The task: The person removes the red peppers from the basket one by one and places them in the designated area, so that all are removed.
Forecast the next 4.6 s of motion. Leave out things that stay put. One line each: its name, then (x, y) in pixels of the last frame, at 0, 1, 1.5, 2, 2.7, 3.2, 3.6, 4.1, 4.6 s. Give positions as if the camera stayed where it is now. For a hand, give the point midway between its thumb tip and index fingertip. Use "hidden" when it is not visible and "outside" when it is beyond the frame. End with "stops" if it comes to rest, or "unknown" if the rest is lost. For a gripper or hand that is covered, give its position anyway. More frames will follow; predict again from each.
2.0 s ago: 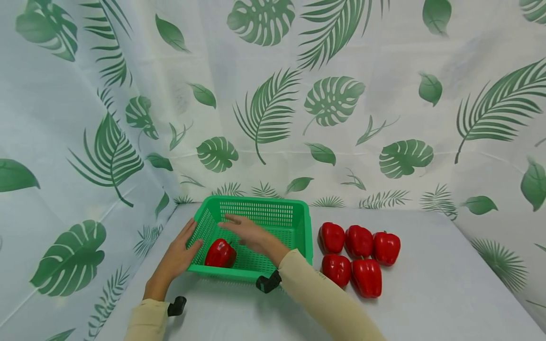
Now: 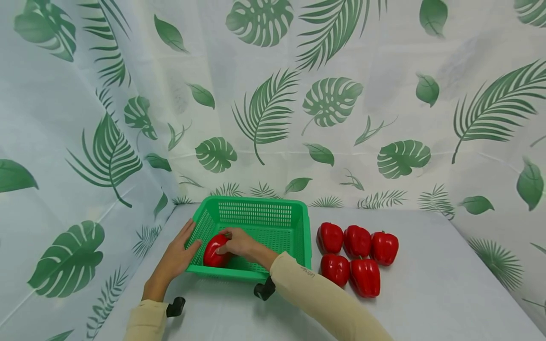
red bell pepper: (218, 251) (231, 240) (245, 236) (258, 234) (274, 231) (289, 229) (303, 230) (317, 232) (332, 234)
right hand: (227, 243) (242, 229) (254, 225) (267, 222) (287, 220) (301, 217) (315, 218) (329, 221) (345, 221)

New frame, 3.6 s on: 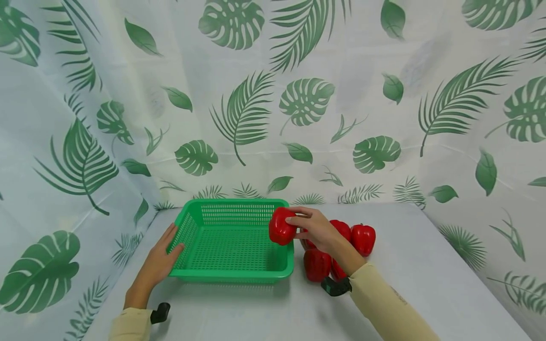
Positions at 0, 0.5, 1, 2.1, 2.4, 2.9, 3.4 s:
red bell pepper: (283, 226) (296, 227) (312, 229) (346, 234) (361, 238) (380, 249) (382, 263)
right hand: (296, 215) (309, 216) (324, 216) (362, 220) (376, 225) (394, 238) (397, 251)

